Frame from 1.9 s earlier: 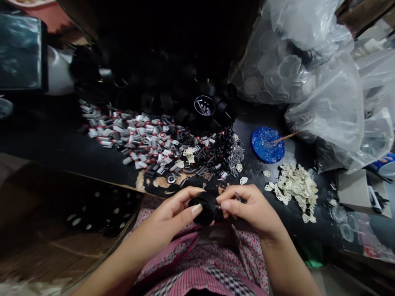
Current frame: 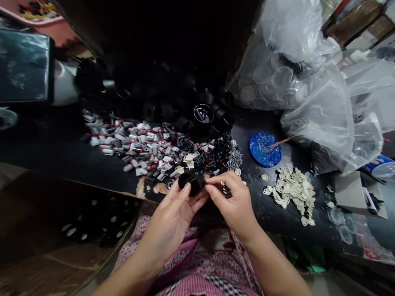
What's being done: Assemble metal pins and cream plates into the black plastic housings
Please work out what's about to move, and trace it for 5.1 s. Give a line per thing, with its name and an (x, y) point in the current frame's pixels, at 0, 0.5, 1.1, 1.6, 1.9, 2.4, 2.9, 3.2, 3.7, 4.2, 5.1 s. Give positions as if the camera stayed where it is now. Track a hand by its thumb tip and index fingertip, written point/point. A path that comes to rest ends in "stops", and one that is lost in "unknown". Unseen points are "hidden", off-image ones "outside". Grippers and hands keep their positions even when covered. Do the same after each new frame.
black round plastic housing: (191, 183) (191, 194) (193, 203) (185, 190) (182, 190) (190, 196) (190, 194) (192, 189) (196, 189) (208, 188) (207, 183)
small black-handled screwdriver: (225, 189) (219, 195) (227, 198) (213, 193) (209, 197) (206, 200) (231, 189) (220, 183) (224, 193) (224, 198) (246, 174)
left hand: (192, 180)/(195, 170) (189, 188)/(192, 180) (193, 194)/(199, 191) (184, 184)/(187, 179) (183, 184)/(187, 180) (189, 189)/(193, 182) (187, 191)/(189, 183) (192, 187)/(194, 179) (196, 187)/(197, 178) (210, 197)/(207, 185) (199, 187)/(202, 179)
right hand: (208, 185)/(206, 183) (207, 192)/(204, 191) (203, 204)/(207, 202) (212, 202)/(207, 190) (206, 206)/(194, 194) (203, 205)/(202, 203) (226, 190)/(222, 191) (221, 184)/(222, 186) (213, 191)/(213, 194) (219, 191)/(215, 196) (239, 173)/(238, 172)

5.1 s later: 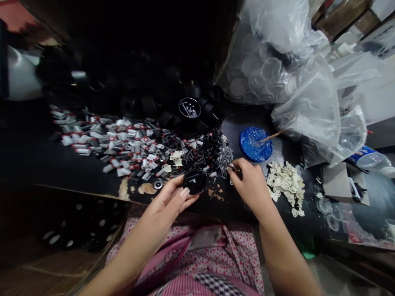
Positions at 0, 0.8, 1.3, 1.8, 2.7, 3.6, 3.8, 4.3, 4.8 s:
black round plastic housing: (195, 181) (191, 178) (195, 183) (184, 190) hidden hidden hidden hidden hidden
black round plastic housing: hidden hidden hidden hidden hidden (135, 165) (139, 164) (143, 158) (159, 176)
small black-handled screwdriver: (236, 170) (208, 197) (209, 197) (202, 208) (205, 175) (178, 154) (174, 151) (171, 150) (194, 179)
small cream plate: hidden (198, 188) (199, 187) (187, 194) hidden hidden hidden hidden hidden
left hand: (186, 185)/(190, 177) (186, 182)/(187, 175) (194, 194)/(193, 182) (182, 193)/(181, 188) (125, 133)/(125, 123) (135, 161)/(139, 153) (140, 161)/(143, 153) (146, 156)/(146, 147) (155, 177)/(158, 168)
right hand: (229, 169)/(228, 168) (205, 191)/(199, 195) (206, 191)/(199, 194) (189, 202)/(183, 209) (188, 170)/(182, 174) (175, 151)/(173, 148) (169, 151)/(172, 147) (172, 150)/(176, 150) (182, 179)/(178, 177)

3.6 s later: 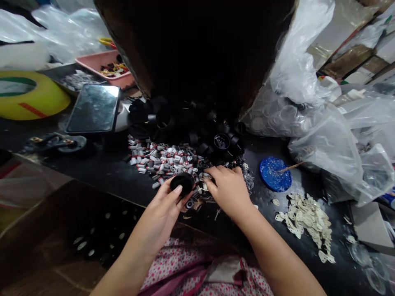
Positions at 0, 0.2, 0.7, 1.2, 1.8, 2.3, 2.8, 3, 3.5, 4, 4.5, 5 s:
black round plastic housing: (181, 185) (184, 184) (187, 180) (199, 196) (193, 192) (201, 197) (207, 203) (207, 205) (225, 206) (218, 203) (233, 205) (225, 207)
small black-handled screwdriver: (209, 178) (207, 175) (204, 173) (223, 202) (225, 200) (228, 199) (238, 205) (237, 208) (289, 182) (283, 179) (280, 201) (262, 209)
grey plug with red ring: hidden hidden hidden (214, 197) (215, 198) (215, 199) (223, 203) (221, 204) (233, 202) (245, 199) (259, 197) (241, 204)
left hand: (183, 182)/(184, 175) (186, 182)/(187, 175) (191, 178)/(189, 171) (197, 197)/(197, 189) (196, 190)/(196, 182) (200, 198)/(199, 189) (206, 203)/(203, 196) (210, 204)/(205, 197) (229, 206)/(224, 198) (218, 201)/(216, 193) (237, 204)/(235, 200) (225, 206)/(226, 198)
right hand: (208, 175)/(206, 172) (204, 175)/(205, 171) (206, 174)/(208, 174) (213, 200)/(209, 199) (216, 173)/(215, 171) (221, 201)/(220, 201) (225, 204)/(224, 202) (224, 208)/(224, 207) (286, 182)/(285, 183) (281, 178)/(280, 178) (263, 196)/(264, 200) (244, 205)/(246, 207)

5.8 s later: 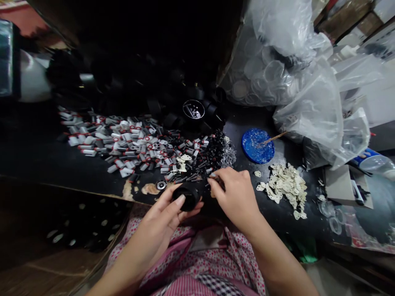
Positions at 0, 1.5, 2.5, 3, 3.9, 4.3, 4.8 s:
black round plastic housing: (186, 197) (188, 183) (189, 195) (190, 204) (180, 194) (183, 198) (209, 218)
small black-handled screwdriver: (218, 180) (221, 191) (218, 203) (222, 196) (209, 198) (206, 202) (232, 189)
thin metal pin: hidden (204, 183) (198, 192) hidden hidden hidden hidden
left hand: (186, 193)/(191, 186) (187, 181)/(190, 177) (187, 187)/(193, 181) (191, 195)/(196, 191) (183, 187)/(186, 180) (182, 197)/(185, 188) (209, 213)/(212, 204)
right hand: (210, 179)/(210, 182) (209, 187)/(207, 185) (204, 198)/(200, 197) (197, 207)/(207, 203) (203, 202)/(193, 205) (201, 206)/(195, 215) (228, 193)/(220, 184)

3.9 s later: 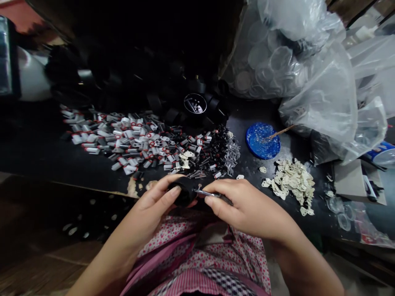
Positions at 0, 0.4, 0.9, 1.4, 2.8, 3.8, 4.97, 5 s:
black round plastic housing: (183, 191) (187, 195) (214, 215) (199, 185) (210, 184) (206, 177) (209, 182) (209, 182)
small black-handled screwdriver: (213, 195) (210, 199) (236, 186) (223, 178) (220, 195) (230, 190) (221, 196) (221, 196)
small cream plate: (263, 169) (263, 169) (263, 169) (263, 169) (263, 169) hidden (212, 186) (212, 186)
left hand: (186, 184)/(189, 177) (186, 194)/(189, 185) (214, 210)/(217, 201) (200, 184)/(203, 176) (211, 194)/(209, 182) (202, 181)/(208, 177) (208, 189)/(208, 178) (209, 189)/(208, 179)
right hand: (207, 199)/(197, 202) (205, 203)/(199, 212) (233, 190)/(225, 180) (225, 177)/(225, 180) (219, 188)/(215, 196) (222, 190)/(222, 187) (221, 190)/(213, 192) (220, 190)/(213, 193)

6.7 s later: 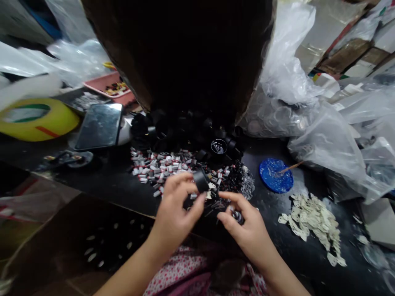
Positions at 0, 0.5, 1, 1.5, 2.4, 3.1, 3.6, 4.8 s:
black round plastic housing: (198, 183) (198, 220) (191, 189) (201, 199) (201, 201) (168, 204) (175, 205) (236, 216)
small black-handled screwdriver: (236, 215) (224, 210) (223, 187) (218, 182) (220, 208) (211, 240) (203, 270) (275, 219)
grey plug with red ring: hidden hidden hidden hidden hidden hidden (187, 278) (258, 212)
left hand: (198, 193)/(199, 193) (193, 214)/(193, 208) (192, 188)/(193, 182) (200, 195)/(203, 187) (201, 203)/(199, 195) (170, 204)/(171, 198) (176, 204)/(180, 200) (242, 215)/(239, 208)
right hand: (218, 216)/(216, 202) (207, 210)/(206, 201) (221, 185)/(220, 183) (216, 181)/(219, 179) (213, 209)/(212, 202) (200, 248)/(192, 244) (194, 270)/(189, 266) (265, 216)/(267, 217)

